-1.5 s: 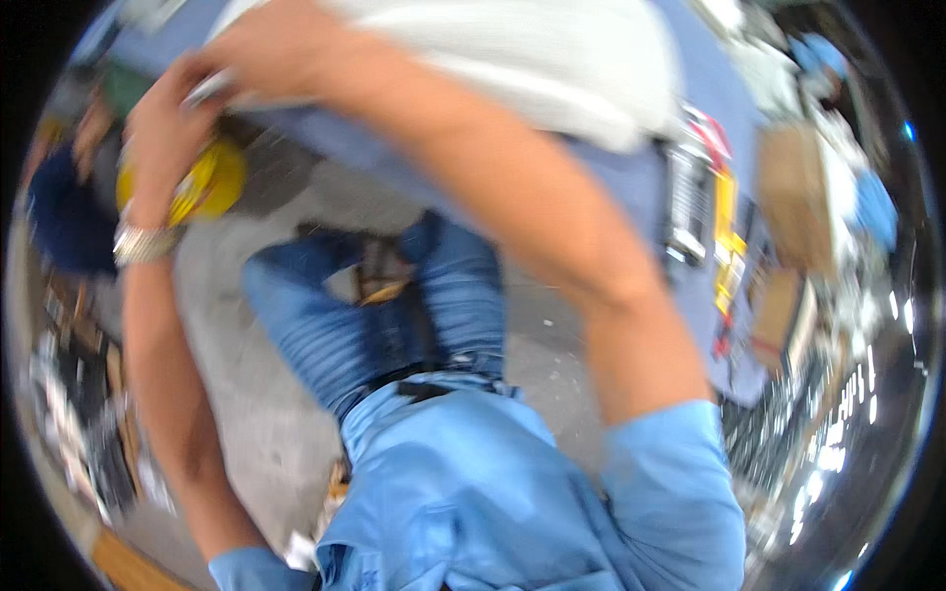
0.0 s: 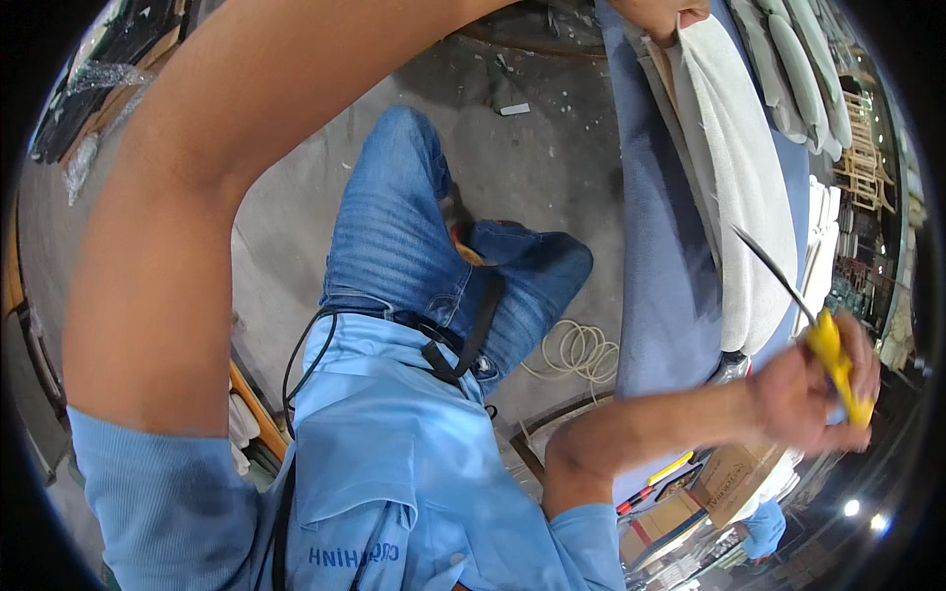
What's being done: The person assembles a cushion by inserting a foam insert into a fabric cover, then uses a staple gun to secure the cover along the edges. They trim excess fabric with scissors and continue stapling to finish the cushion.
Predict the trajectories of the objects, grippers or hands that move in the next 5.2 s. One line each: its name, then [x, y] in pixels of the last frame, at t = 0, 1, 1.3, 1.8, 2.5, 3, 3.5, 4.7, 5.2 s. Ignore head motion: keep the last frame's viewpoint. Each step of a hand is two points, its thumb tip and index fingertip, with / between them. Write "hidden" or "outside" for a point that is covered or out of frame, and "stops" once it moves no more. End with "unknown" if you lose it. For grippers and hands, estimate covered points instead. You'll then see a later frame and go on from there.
light grey fabric cushion: [732, 185] [743, 216] [746, 202] [743, 209] [746, 200] [748, 199] [749, 195] [760, 227] [739, 162]
yellow-handled screwdriver: [828, 347] [800, 75] [838, 92] [844, 80] [846, 62] hidden [823, 26] [733, 398] [732, 395]
left hand: [650, 14]/[654, 15] [633, 34]/[642, 12] [631, 39]/[631, 15] [621, 36]/[619, 19] [629, 38]/[643, 22] [624, 36]/[623, 18] [625, 34]/[624, 14] [712, 116]/[728, 96] [681, 249]/[721, 197]
right hand: [864, 445]/[858, 412] [818, 21]/[792, 20] unknown

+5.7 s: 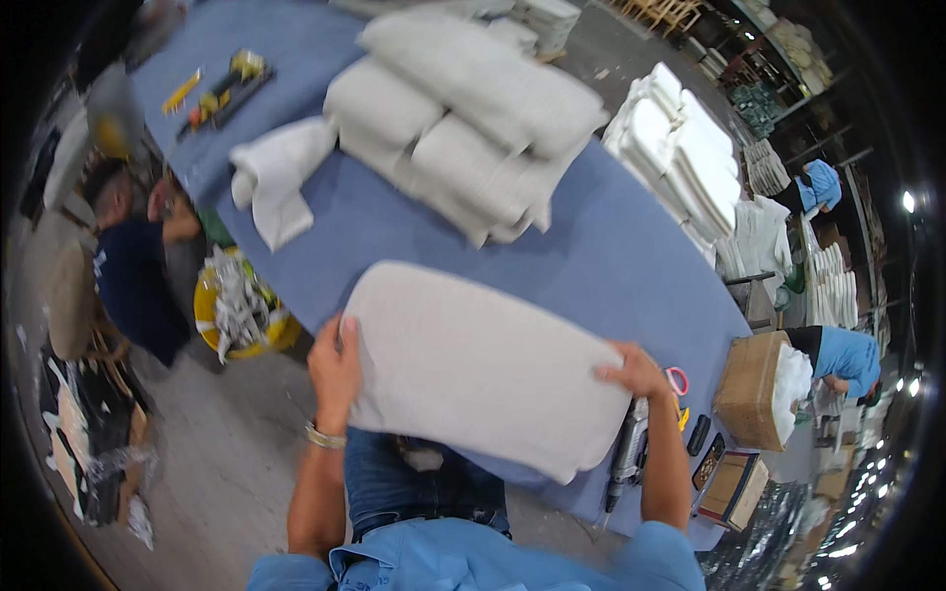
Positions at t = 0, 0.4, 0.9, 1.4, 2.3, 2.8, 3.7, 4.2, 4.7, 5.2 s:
light grey fabric cushion: [480, 366] [695, 368] [621, 329] [608, 324] [601, 342] [605, 375] [583, 371] outside outside outside
light grey fabric cushion: [480, 81] [480, 81] [480, 81] [480, 81] [480, 81] [480, 81] [475, 63] [277, 89] [264, 112] [417, 95]
left hand: [351, 322]/[342, 312] [619, 216]/[602, 184] [575, 314]/[571, 289] [563, 314]/[562, 284] [564, 358]/[559, 335] [499, 238]/[501, 239] [458, 65]/[462, 77] [244, 120]/[266, 119] [255, 153]/[262, 141] [395, 93]/[413, 100]
right hand: [593, 376]/[592, 356] [589, 533]/[653, 465] [502, 407]/[550, 374] [811, 393]/[818, 352] [607, 372]/[577, 351] [560, 364]/[592, 385] [553, 401]/[574, 414] [776, 191]/[746, 177] [471, 92]/[469, 102] [583, 136]/[589, 142]

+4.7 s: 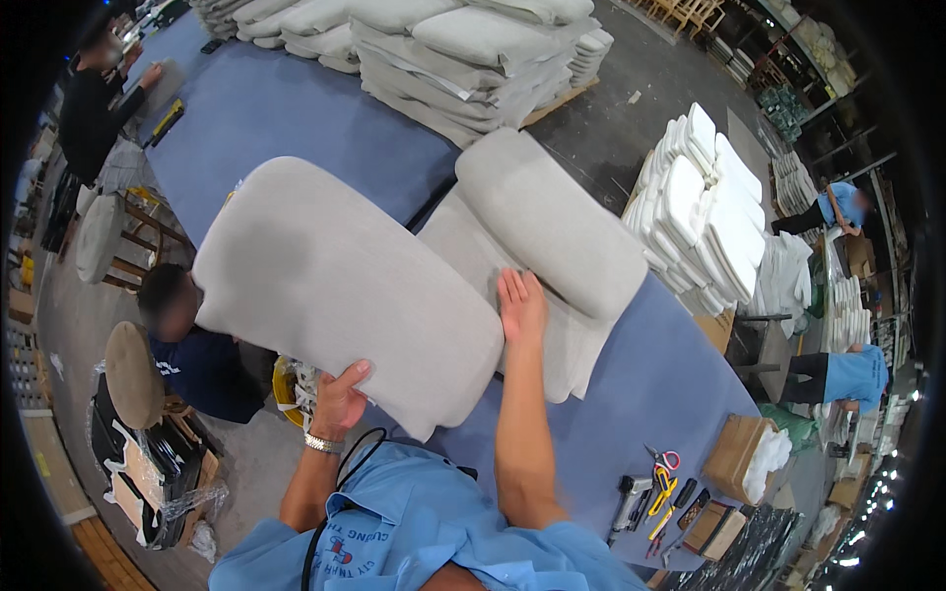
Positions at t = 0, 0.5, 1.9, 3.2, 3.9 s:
light grey fabric cushion: [550, 219] [550, 219] [648, 152] [737, 197] [556, 205]
light grey fabric cushion: [347, 295] [491, 288] [509, 287] [499, 271] [515, 287]
left hand: [366, 368]/[360, 340] [487, 353]/[494, 325] [524, 320]/[518, 316] [605, 358]/[624, 312] [491, 148]/[479, 157]
right hand: [536, 271]/[531, 263] [620, 378]/[627, 355] [798, 262]/[804, 249] [720, 231]/[713, 217] [644, 275]/[656, 277]

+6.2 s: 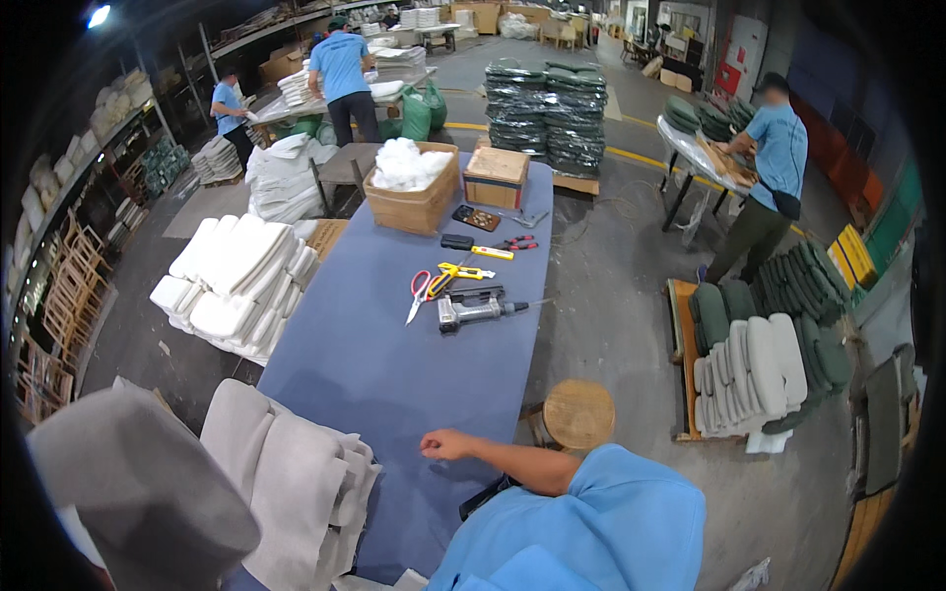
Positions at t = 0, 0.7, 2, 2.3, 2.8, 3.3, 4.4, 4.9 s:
light grey fabric cushion: [140, 488] [389, 400] [374, 376] [366, 391] [383, 358] [374, 368] [385, 343] [388, 327]
red-and-white-handled scissors: [420, 291] [420, 291] [420, 291] [420, 291] [414, 315] [414, 266] stops
silver pneumatic staple gun: [473, 309] [473, 309] [461, 298] [462, 297] [484, 311] [484, 311] [472, 265] [490, 255]
cardboard box of white stuffing: [411, 183] [411, 183] [411, 183] [411, 183] [411, 183] [410, 178] [419, 164] [419, 164]
left hand: [72, 495]/[87, 508] [314, 343]/[317, 367] [269, 295]/[265, 319] [246, 322]/[240, 363] [277, 315]/[275, 339] [267, 328]/[265, 346] [293, 284]/[279, 306] [313, 273]/[305, 288]
right hand: [422, 452]/[421, 449] [574, 429]/[572, 427] [471, 319]/[464, 302] [478, 313]/[470, 298] [411, 319]/[403, 320] [414, 210]/[411, 202] [484, 289]/[464, 275] [438, 301]/[426, 303]

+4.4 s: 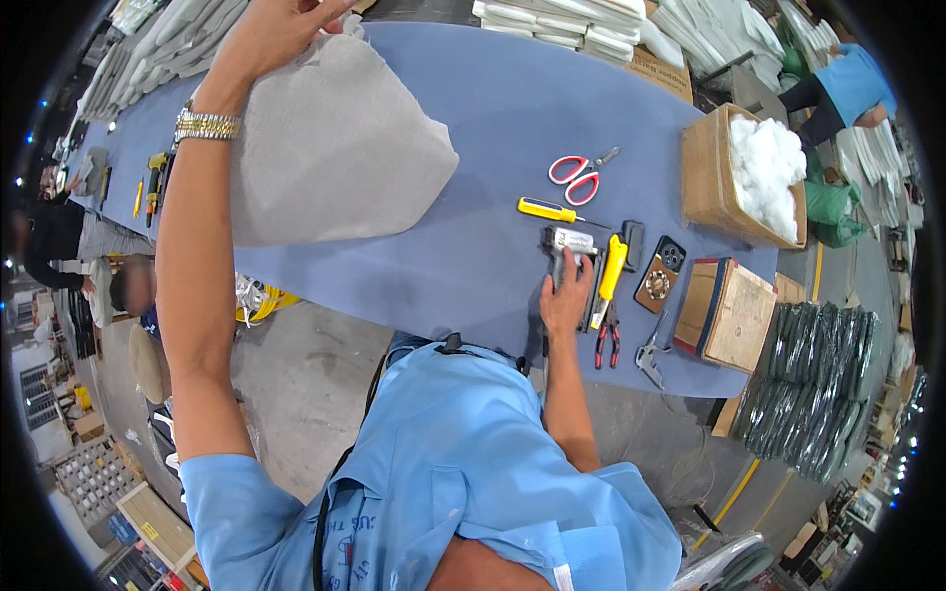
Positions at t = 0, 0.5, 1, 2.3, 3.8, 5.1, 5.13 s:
light grey fabric cushion: [337, 148] [337, 146] [358, 169] [375, 122] [311, 254] [365, 249] [362, 252]
yellow-handled screwdriver: [551, 211] [531, 204] [640, 228] stops
red-and-white-handled scissors: [581, 173] [581, 173] [585, 178] [609, 196] stops
silver pneumatic staple gun: [568, 263] [572, 285] stops
left hand: outside/[342, 1] [375, 13]/[369, 15] [416, 33]/[408, 35] [413, 458]/[432, 482] [239, 254]/[235, 209] [315, 94]/[322, 139] [316, 96]/[318, 142]
right hand: [550, 278]/[568, 250] [534, 212]/[532, 195] [572, 178]/[573, 155] [397, 40]/[420, 17] [321, 245]/[324, 173] [408, 211]/[428, 176] [401, 209]/[423, 173]

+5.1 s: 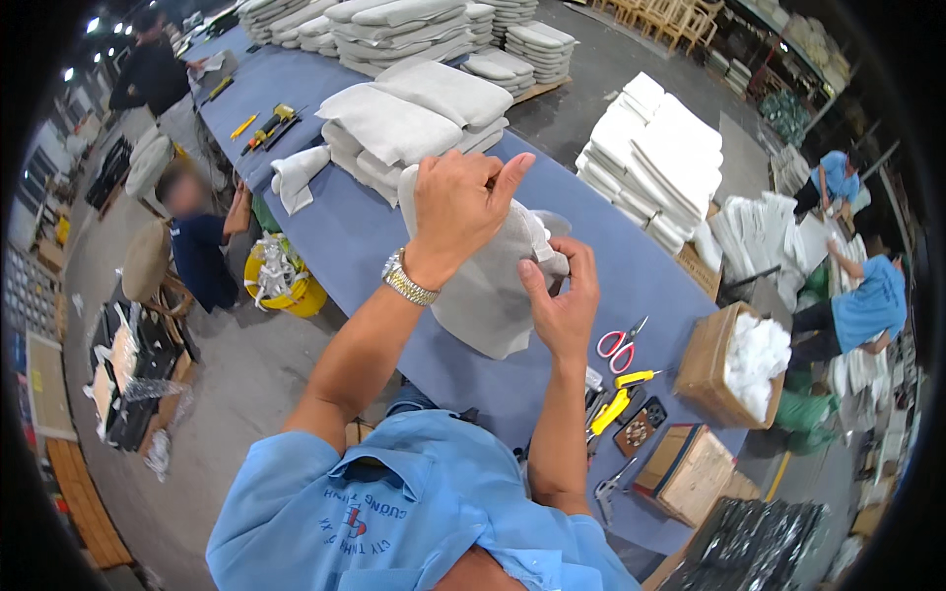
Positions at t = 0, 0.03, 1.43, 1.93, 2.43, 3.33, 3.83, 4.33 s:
light grey fabric cushion: [485, 273] [481, 274] [472, 255] [487, 247] [535, 248] [424, 227] [457, 255] [456, 263]
left hand: [526, 163]/[498, 190] [526, 165]/[495, 190] [482, 223]/[473, 215] [456, 256]/[453, 200] [510, 274]/[504, 219] [448, 137]/[483, 147] [526, 133]/[539, 170] [538, 153]/[552, 192]
right hand: [528, 265]/[548, 252] [523, 262]/[545, 249] [495, 198]/[493, 217] [576, 205]/[561, 235] [611, 199]/[594, 228] [461, 178]/[455, 204] [188, 175]/[184, 175] [486, 196]/[495, 160]

